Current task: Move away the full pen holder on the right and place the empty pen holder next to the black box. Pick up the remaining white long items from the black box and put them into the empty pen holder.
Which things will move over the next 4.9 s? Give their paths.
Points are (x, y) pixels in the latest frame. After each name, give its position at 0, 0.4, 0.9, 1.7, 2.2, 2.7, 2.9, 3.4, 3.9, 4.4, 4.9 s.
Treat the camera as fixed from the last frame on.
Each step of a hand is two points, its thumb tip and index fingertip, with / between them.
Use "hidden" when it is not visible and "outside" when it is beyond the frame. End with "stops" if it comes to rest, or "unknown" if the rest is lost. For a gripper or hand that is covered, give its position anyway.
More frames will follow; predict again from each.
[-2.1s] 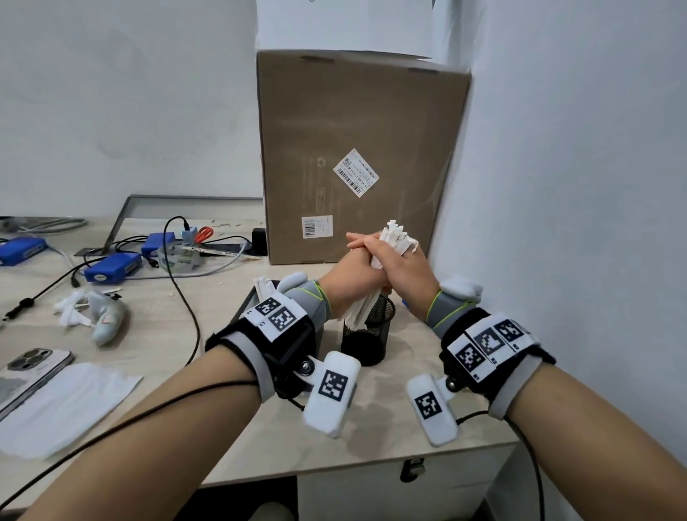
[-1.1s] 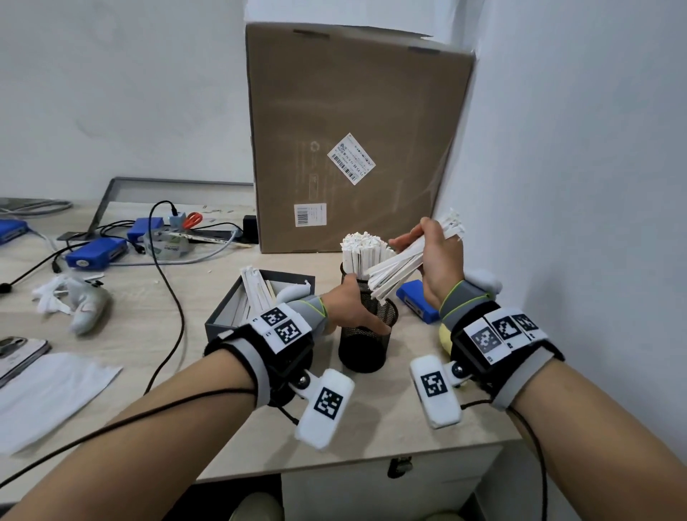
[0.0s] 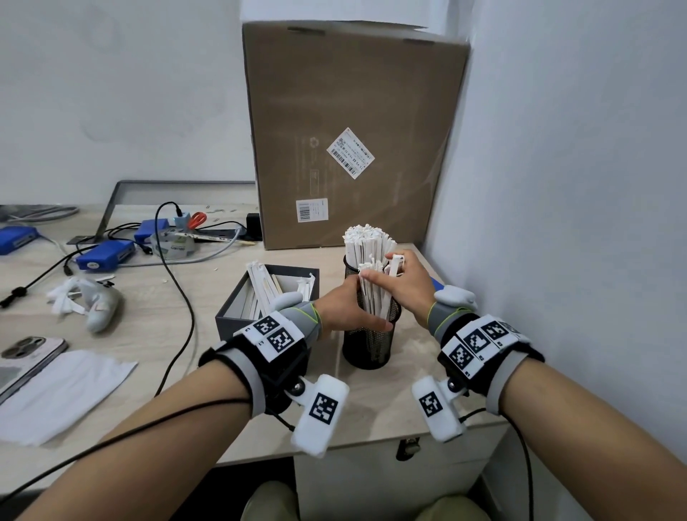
black open box: (263, 306) (263, 306) (263, 306) (246, 299) (246, 290) (248, 293) (248, 295) (249, 295) (249, 296) (265, 315) (254, 300)
bunch of white wrapped straws: (377, 298) (375, 301) (351, 295) stops
bunch of white wrapped straws: (305, 289) (305, 289) (305, 289) (305, 289) (305, 289) (301, 292) (300, 293) (300, 293) (284, 285) (256, 243) (287, 215)
left hand: (391, 327)/(365, 281) (392, 325)/(370, 283) (311, 264)/(299, 240) (264, 300)/(263, 276) (300, 307)/(284, 294) (308, 306)/(307, 290) (309, 304)/(317, 290) (306, 301)/(314, 293) (299, 279)/(304, 275) (266, 219)/(266, 223) (294, 187)/(294, 192)
right hand: (362, 271)/(385, 259) (362, 280)/(392, 227) (335, 253)/(339, 265) (321, 290)/(320, 284) (309, 299)/(317, 288) (301, 293)/(303, 284) (300, 293)/(303, 281) (302, 293)/(303, 276) (302, 293)/(302, 293) (302, 296)/(296, 301) (357, 232)/(312, 251)

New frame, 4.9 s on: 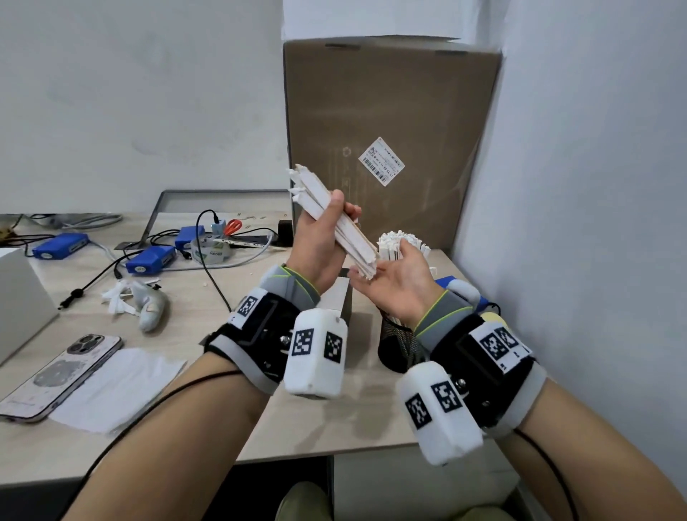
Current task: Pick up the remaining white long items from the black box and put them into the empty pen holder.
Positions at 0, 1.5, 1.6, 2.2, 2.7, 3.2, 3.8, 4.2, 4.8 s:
black open box: (336, 301) (336, 301) (336, 301) (336, 301) (336, 301) (336, 301) (336, 301) (311, 315) (312, 300)
bunch of white wrapped straws: (334, 221) (403, 258) (411, 253) (433, 284) (412, 301) (408, 300) (408, 300) hidden hidden
left hand: (339, 195)/(340, 200) (419, 259)/(428, 247) (432, 264)/(431, 259) (391, 304)/(396, 299) (400, 291)/(405, 292) (383, 283)/(402, 277) (359, 285)/(369, 264) (292, 296)/(293, 285) (287, 309)/(282, 280)
right hand: (396, 237)/(351, 256) (387, 219)/(370, 233) (406, 214)/(386, 227) (426, 252)/(413, 261) (400, 277)/(393, 266) (402, 269)/(431, 234) (399, 272)/(408, 250) (346, 287)/(358, 288) (342, 299)/(356, 276)

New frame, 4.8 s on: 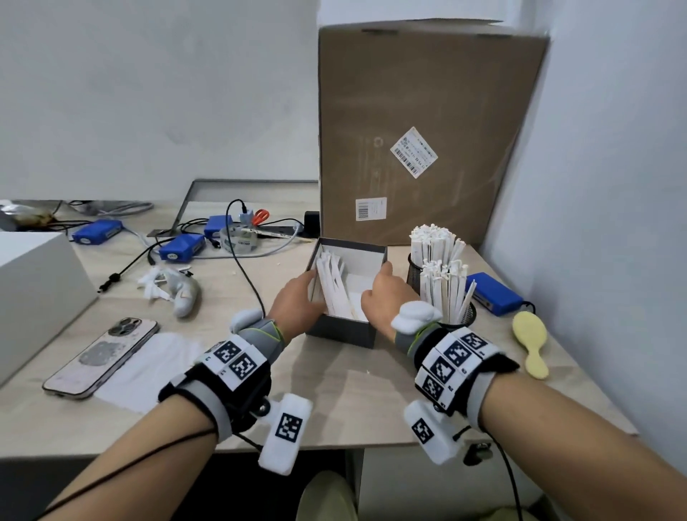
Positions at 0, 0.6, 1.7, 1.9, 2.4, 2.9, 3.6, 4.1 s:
black open box: (346, 292) (348, 291) (346, 295) (345, 294) (342, 292) (341, 291) (343, 311) (347, 302)
bunch of white wrapped straws: (334, 284) (332, 283) (344, 291) (351, 290) (357, 289) (358, 286) (318, 246) (323, 231)
left hand: (321, 301)/(315, 271) (343, 316)/(320, 286) (348, 306)/(322, 285) (357, 306)/(331, 291) (370, 302)/(357, 299) (372, 301)/(363, 302) (332, 238)/(338, 237) (342, 225)/(339, 207)
right hand: (376, 292)/(390, 269) (372, 304)/(394, 260) (362, 310)/(388, 265) (364, 310)/(387, 265) (369, 313)/(387, 265) (370, 310)/(387, 263) (371, 295)/(380, 281) (384, 270)/(373, 275)

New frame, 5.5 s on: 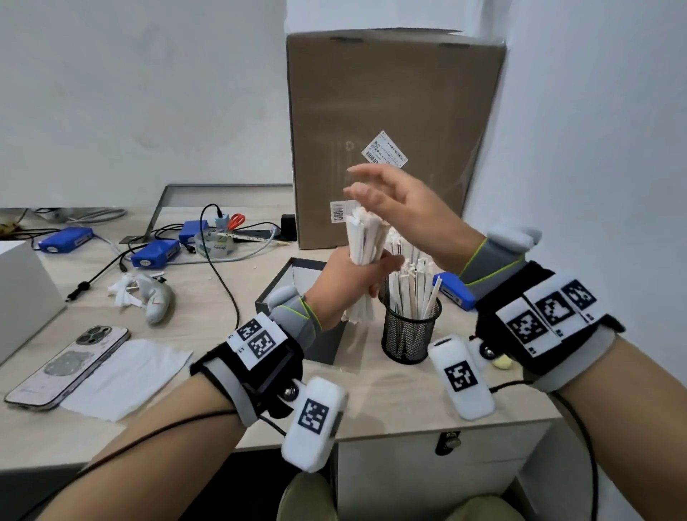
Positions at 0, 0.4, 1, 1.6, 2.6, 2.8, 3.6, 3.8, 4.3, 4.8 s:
black open box: (303, 306) (303, 306) (303, 306) (303, 306) (303, 306) (305, 309) (300, 288) (300, 293) (294, 300) (293, 299)
bunch of white wrapped straws: (363, 263) (402, 256) (442, 273) (415, 280) hidden hidden hidden hidden hidden hidden
left hand: (404, 260)/(391, 267) (418, 268)/(426, 253) (407, 293)/(387, 269) (433, 308)/(402, 279) (320, 259)/(307, 239) (278, 288)/(261, 284) (279, 303)/(270, 279) (282, 293)/(281, 261) (312, 306)/(309, 304) (323, 298)/(329, 292)
right hand: (354, 189)/(347, 179) (377, 225)/(368, 243) (440, 242)/(435, 254) (400, 269)/(406, 256) (381, 256)/(378, 261) (337, 288)/(355, 304) (345, 300)/(359, 266) (340, 311)/(356, 270) (333, 311)/(339, 273) (331, 311)/(340, 275)

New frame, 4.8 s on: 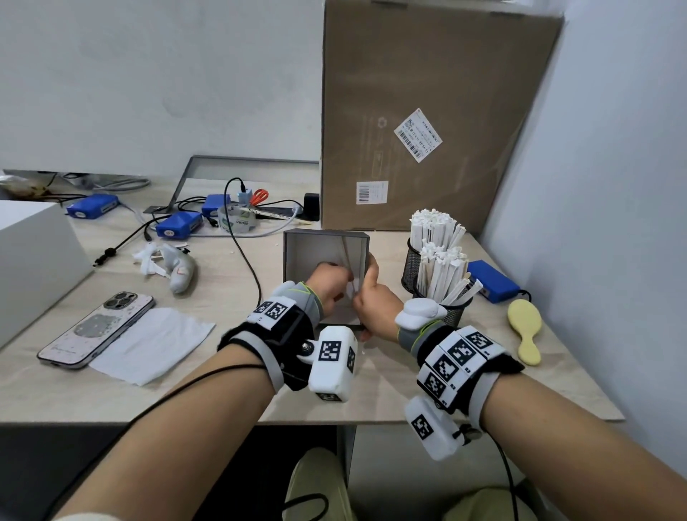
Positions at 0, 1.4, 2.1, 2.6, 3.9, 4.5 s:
black open box: (325, 277) (324, 273) (324, 272) (322, 276) (321, 274) (308, 261)
few white wrapped straws: (349, 274) (358, 269) (358, 269) (345, 272) (318, 238) (465, 233)
left hand: (348, 280)/(355, 274) (357, 277)/(360, 276) (357, 264)/(354, 276) (342, 267)/(343, 269) (342, 220)/(348, 240) (439, 235)/(443, 250)
right hand: (357, 293)/(368, 257) (359, 294)/(374, 253) (362, 301)/(374, 255) (362, 296)/(372, 249) (351, 219)/(347, 243) (426, 213)/(424, 220)

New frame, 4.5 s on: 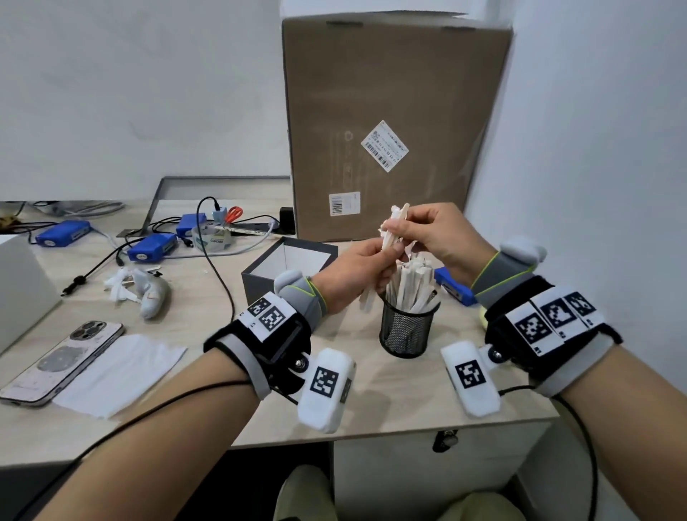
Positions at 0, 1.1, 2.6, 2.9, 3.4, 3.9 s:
black mesh pen holder: (407, 325) (407, 325) (458, 274) (458, 239) (444, 228) (442, 232)
black mesh pen holder full of white straws: (398, 267) (398, 267) (402, 274) (405, 248) (407, 226) (414, 229)
few white wrapped straws: (385, 252) (417, 286) hidden hidden hidden hidden
left hand: (400, 245)/(403, 260) (403, 297)/(395, 269) (425, 268)/(381, 240) (420, 236)/(380, 218) (420, 220)/(392, 201) (426, 227)/(394, 211)
right hand: (385, 225)/(384, 232) (414, 272)/(411, 261) (444, 267)/(450, 234) (443, 231)/(456, 207) (435, 224)/(445, 201) (433, 230)/(443, 208)

